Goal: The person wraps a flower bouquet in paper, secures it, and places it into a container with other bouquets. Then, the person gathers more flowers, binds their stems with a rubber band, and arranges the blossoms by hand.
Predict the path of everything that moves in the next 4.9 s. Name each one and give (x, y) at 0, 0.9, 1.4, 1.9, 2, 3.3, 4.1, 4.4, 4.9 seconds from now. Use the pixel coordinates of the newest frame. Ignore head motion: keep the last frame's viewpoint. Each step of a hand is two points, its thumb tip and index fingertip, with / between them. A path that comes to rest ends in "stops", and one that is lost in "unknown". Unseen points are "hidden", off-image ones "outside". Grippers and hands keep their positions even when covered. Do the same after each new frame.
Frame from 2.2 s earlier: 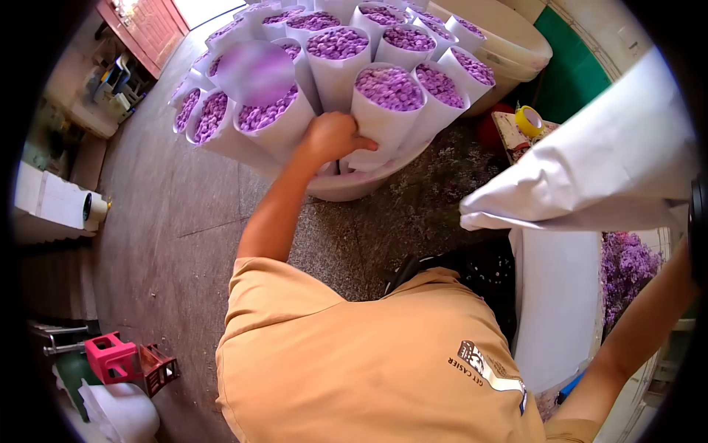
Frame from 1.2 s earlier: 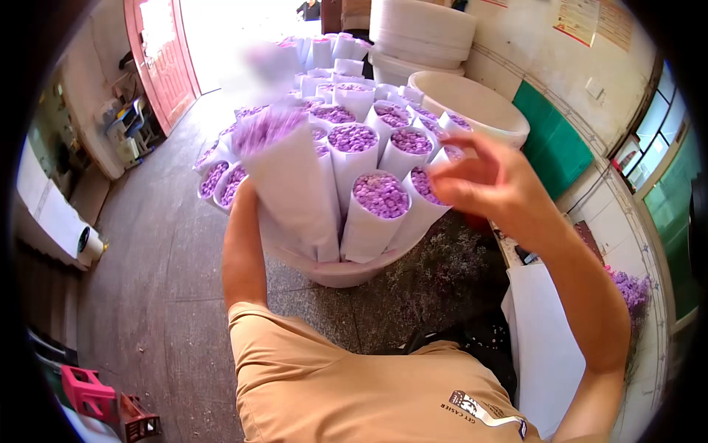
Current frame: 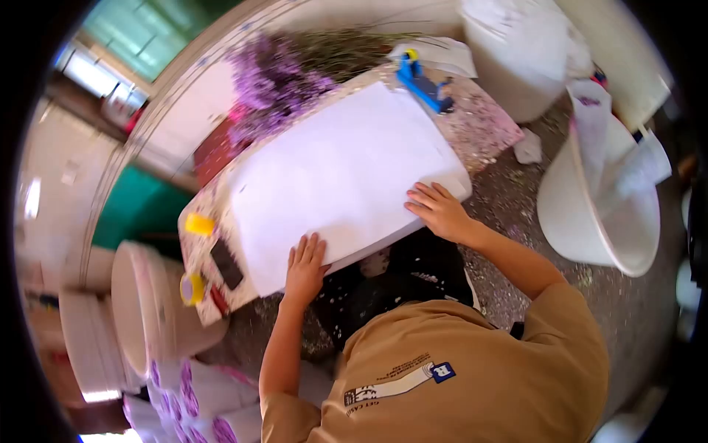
bunch of purple flowers: (591, 122) (591, 122) (589, 151) (597, 157) (600, 148) (388, 173) (322, 181) (332, 175) (292, 194)
translucent white flower sleeve: (592, 135) (591, 132) (584, 164) (593, 173) (600, 161) (389, 181) (317, 186) (325, 179) (368, 206)
left hand: (330, 268)/(325, 243) (364, 237)/(362, 212) (381, 237)/(381, 216) (367, 252)/(372, 237) (368, 256)/(374, 240) (406, 233)/(417, 213) (370, 204)/(376, 225) (380, 199)/(383, 217) (415, 268)/(423, 251)
right hand: (427, 217)/(412, 206) (571, 169)/(580, 168) (582, 220)/(595, 205) (618, 172)/(620, 176) (630, 160)/(630, 165) (504, 239)/(502, 188) (496, 280)/(491, 246) (495, 275)/(497, 266) (505, 202)/(505, 186)

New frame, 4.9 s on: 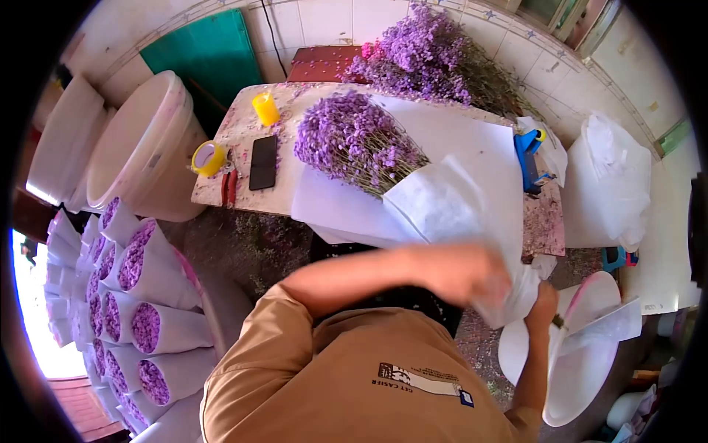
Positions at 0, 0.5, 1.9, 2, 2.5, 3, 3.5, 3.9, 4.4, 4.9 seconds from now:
bunch of purple flowers: (376, 153) (365, 168) (372, 174) (372, 172) (482, 206) (508, 234) (450, 221) (441, 216) (450, 212) (442, 208)
left hand: (488, 297)/(497, 288) (397, 148)/(387, 132) (344, 201)/(348, 200) (346, 199)/(349, 196) (459, 289)/(463, 236) (445, 248)/(449, 230) (411, 239)/(415, 221) (373, 239)/(356, 208) (434, 255)/(437, 241) (483, 230)/(495, 231)
right hand: (529, 292)/(537, 282) (505, 222)/(515, 227) (372, 173)/(381, 127) (377, 166)/(385, 129) (489, 277)/(523, 213) (546, 272)/(564, 245) (507, 201)/(505, 184) (511, 203)/(514, 192) (505, 228)/(517, 206) (507, 231)/(518, 208)

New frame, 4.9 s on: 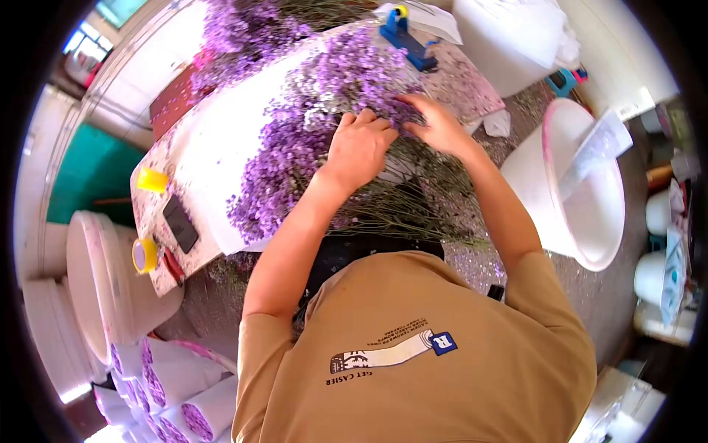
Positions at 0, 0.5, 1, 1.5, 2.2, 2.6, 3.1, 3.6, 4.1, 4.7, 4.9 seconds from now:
bunch of purple flowers: (343, 144) (347, 147) (347, 147) (347, 147) (347, 147) (347, 147) (347, 147) (347, 147) (347, 147) (352, 168) (354, 162)
long white flower sprig: (351, 132) (354, 139) (372, 144) (384, 142) (279, 67) (355, 79) (594, 162) (525, 145) hidden hidden hidden
left hand: (374, 144)/(388, 136) (399, 170)/(407, 166) (431, 181)/(428, 180) (456, 192)/(456, 189) unknown
right hand: (407, 125)/(402, 96) (452, 169)/(449, 154) (464, 203)/(466, 193) (481, 215)/(480, 209) (652, 163)/(664, 164) (563, 112)/(563, 62) (627, 183)/(622, 178) (525, 138)/(518, 140) (481, 112)/(474, 116) (502, 226)/(500, 198) (491, 225)/(490, 197)

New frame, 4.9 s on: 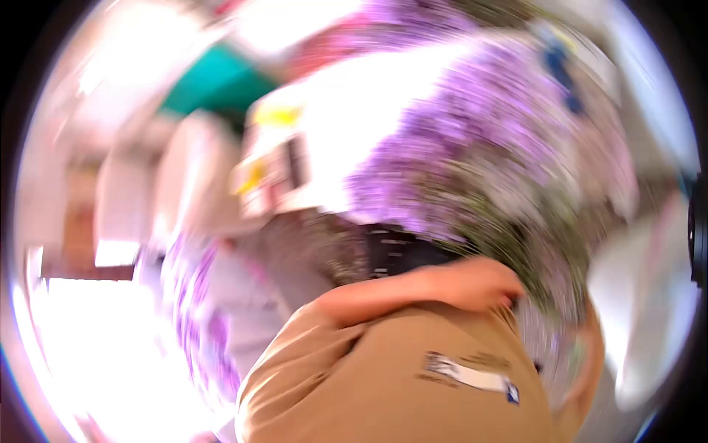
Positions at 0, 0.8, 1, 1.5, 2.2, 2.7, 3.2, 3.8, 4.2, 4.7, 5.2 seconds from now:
bunch of purple flowers: (476, 177) (491, 154) (496, 158) (474, 142) (533, 174) (530, 137) (525, 139) (520, 173) (521, 163) (531, 161) (522, 180)
left hand: (506, 306)/(519, 295) (555, 312)/(571, 302) (594, 344)/(623, 335) (626, 286)/(634, 274) unknown
right hand: (568, 304)/(582, 274) (614, 296)/(620, 277) (620, 332)/(630, 314) (625, 387)/(643, 378) unknown

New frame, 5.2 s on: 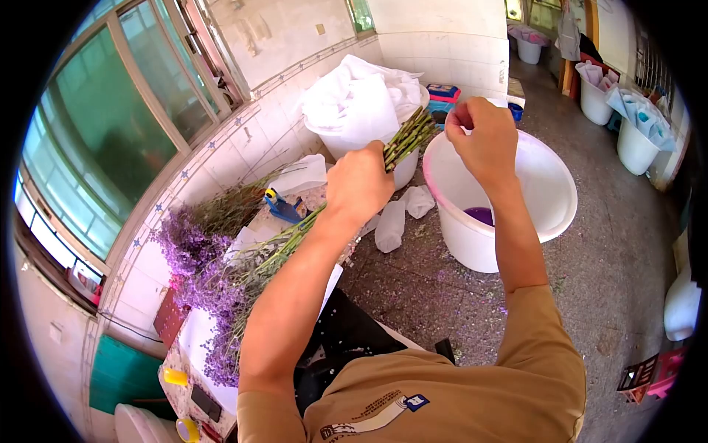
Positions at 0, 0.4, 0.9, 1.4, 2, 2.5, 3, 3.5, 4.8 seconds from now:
bunch of purple flowers: (260, 264) (262, 265) (265, 263) (274, 259) (279, 258) (282, 280) (270, 311) (251, 327) (282, 312)
rubber band: (449, 130) (453, 130) (430, 145) (447, 151) (448, 169) hidden hidden hidden hidden
left hand: (382, 173)/(377, 161) (385, 174)/(380, 164) (390, 176)/(385, 167) (403, 192)/(404, 169) (413, 204)/(410, 184) (430, 196)/(429, 182) (400, 287)/(396, 265) (279, 379)/(279, 372) (282, 293)/(285, 283)
right hand: (454, 118)/(465, 121) (465, 127)/(471, 126) (437, 172)/(448, 169) (425, 135)/(412, 124) (433, 132)/(422, 117) (514, 144)/(521, 122) (425, 207)/(425, 196) (266, 243)/(269, 230) (333, 297)/(331, 293)

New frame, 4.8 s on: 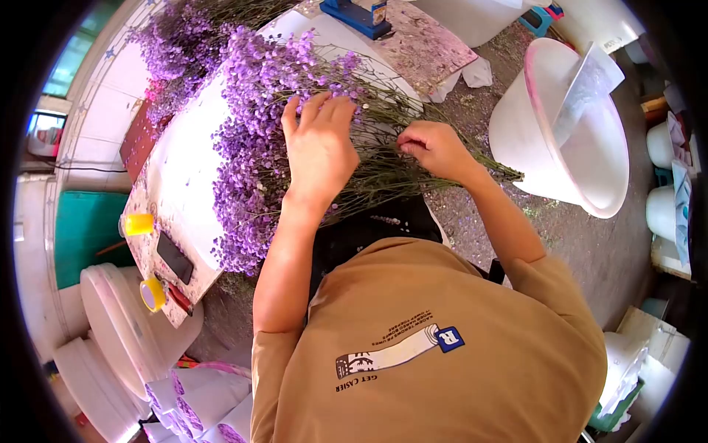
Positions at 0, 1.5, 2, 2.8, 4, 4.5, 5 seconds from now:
small white flower sprig: hidden (358, 146) (339, 155) (157, 217) hidden hidden hidden
small green stem: hidden hidden hidden hidden (349, 146) (345, 52) (384, 51)
left hand: (343, 126)/(356, 111) (440, 156)/(442, 152) (434, 166)/(433, 166) (76, 194)/(83, 190) (319, 178)/(317, 175) (340, 91)/(338, 93) (381, 74)/(379, 78)
right hand: (407, 151)/(404, 143) (472, 166)/(481, 164) (479, 166)/(488, 168) (370, 198)/(361, 173) (399, 180)/(392, 171) (441, 183)/(438, 174) (440, 177)/(446, 173)

